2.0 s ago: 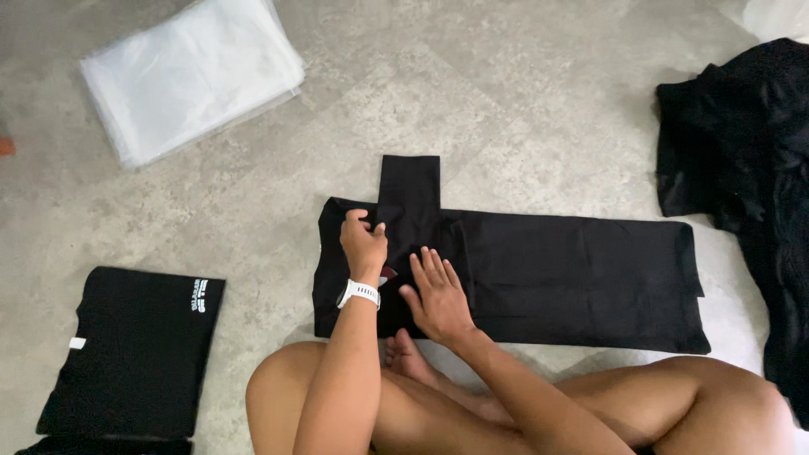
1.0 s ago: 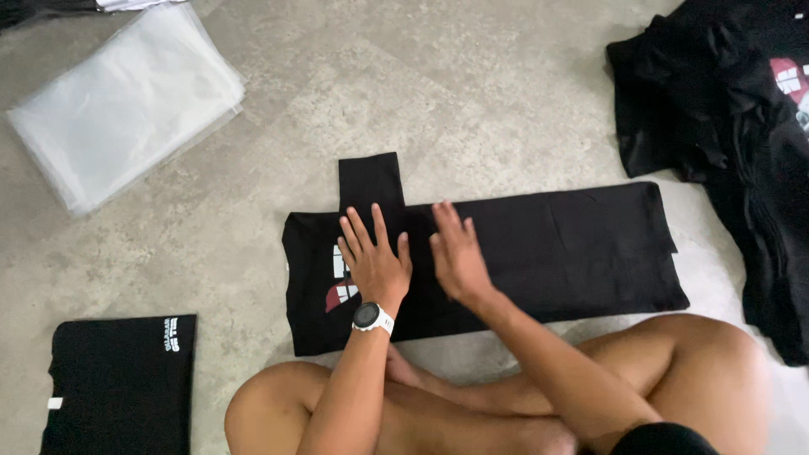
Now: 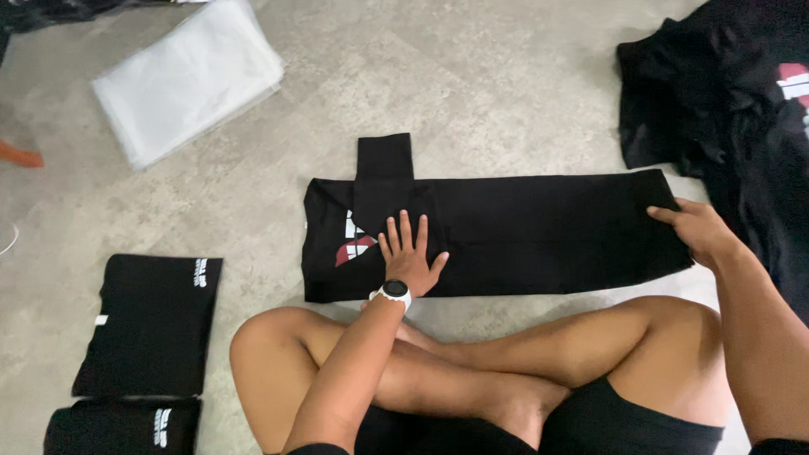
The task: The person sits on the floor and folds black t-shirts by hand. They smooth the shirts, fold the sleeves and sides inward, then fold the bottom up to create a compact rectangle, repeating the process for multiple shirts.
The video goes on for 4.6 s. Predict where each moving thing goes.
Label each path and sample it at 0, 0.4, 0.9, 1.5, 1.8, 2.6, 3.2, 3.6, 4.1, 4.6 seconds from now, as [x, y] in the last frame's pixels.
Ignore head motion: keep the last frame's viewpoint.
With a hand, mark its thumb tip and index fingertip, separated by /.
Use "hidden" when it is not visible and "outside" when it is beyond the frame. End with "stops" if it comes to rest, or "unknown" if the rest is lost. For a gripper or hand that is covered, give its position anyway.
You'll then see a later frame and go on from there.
black printed t-shirt: [493, 236] [455, 234] [433, 230] [421, 234] [430, 231] [437, 233] [454, 230] stops
left hand: [446, 253]/[423, 217] [454, 252]/[433, 214] [485, 262]/[471, 261] [459, 263]/[453, 256] [484, 282]/[449, 246] [518, 309]/[521, 272] [566, 295]/[561, 291] [497, 277]/[477, 284] [479, 280]/[473, 274] [516, 257]/[509, 229]
right hand: [646, 213]/[644, 210] [549, 208]/[563, 175] [470, 227]/[480, 200] [445, 206]/[441, 187] [425, 221]/[421, 188] [540, 205]/[564, 207] [587, 199]/[592, 184] [495, 183]/[496, 174] [489, 174]/[493, 181] [511, 197]/[518, 172]

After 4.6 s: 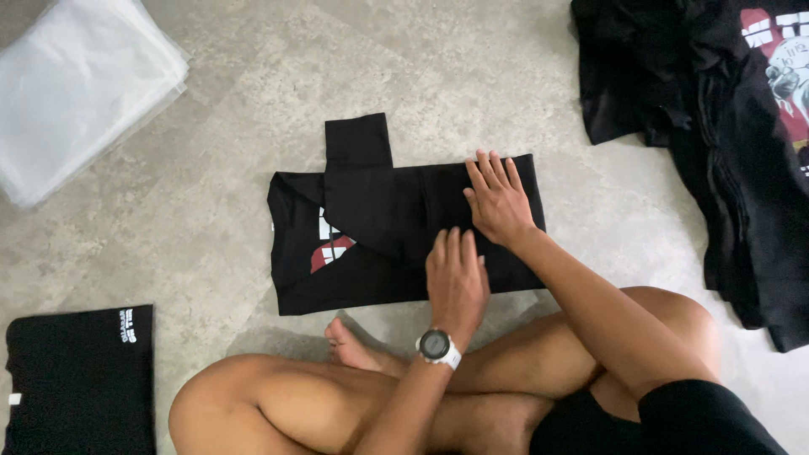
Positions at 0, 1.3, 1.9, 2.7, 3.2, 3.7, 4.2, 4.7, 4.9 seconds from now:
black printed t-shirt: [407, 234] [406, 227] [452, 232] [430, 240] [421, 241] [424, 248] [424, 252] [428, 247] [436, 244]
left hand: [476, 260]/[466, 231] [484, 238]/[457, 201] [519, 304]/[505, 238] [409, 286]/[419, 296] [390, 302]/[397, 313] [390, 307]/[391, 305] [408, 314]/[415, 318] [372, 208]/[354, 189] [376, 202]/[370, 191]
right hand: [466, 190]/[470, 160] [521, 228]/[543, 211] [563, 195]/[565, 187] [356, 236]/[384, 194] [355, 239]/[362, 191] [377, 199]/[369, 184] [358, 218]/[348, 200] [383, 343]/[379, 290] [394, 338]/[381, 290]

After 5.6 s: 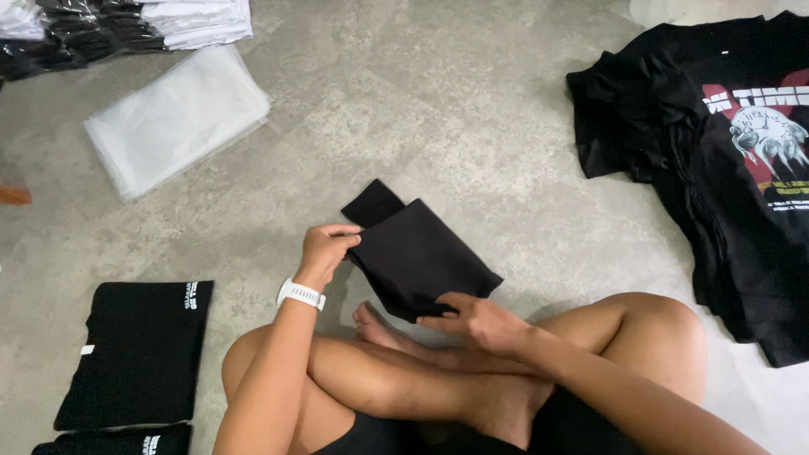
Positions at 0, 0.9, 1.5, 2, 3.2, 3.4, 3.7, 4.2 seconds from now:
black printed t-shirt: [421, 257] [443, 236] [443, 235] [448, 236] [444, 249] stops
left hand: [358, 238]/[356, 226] [357, 243]/[339, 225] [358, 213]/[353, 208] [398, 257]/[393, 246] [363, 274]/[364, 268] [359, 279]/[362, 270] [353, 268]/[356, 267] [397, 263]/[372, 251]
right hand: [447, 317]/[421, 318] [398, 275]/[402, 234] [395, 285]/[388, 249] [443, 241]/[438, 227] [391, 230]/[394, 222] [388, 227]/[392, 225] [422, 218]/[430, 207] [490, 235]/[501, 224]

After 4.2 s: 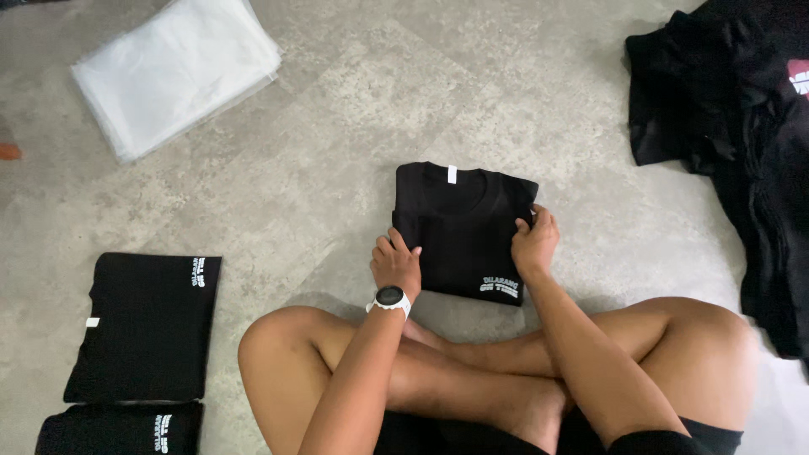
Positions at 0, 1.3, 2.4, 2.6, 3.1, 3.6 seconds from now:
left hand: [417, 246]/[390, 232] [412, 203]/[402, 206] [403, 279]/[392, 268] [405, 277]/[392, 266] [424, 262]/[393, 254] [419, 203]/[414, 203]
right hand: [520, 221]/[534, 209] [534, 192]/[533, 192] [509, 248]/[527, 255] [530, 246]/[530, 251] [531, 226]/[543, 230] [529, 188]/[528, 188]

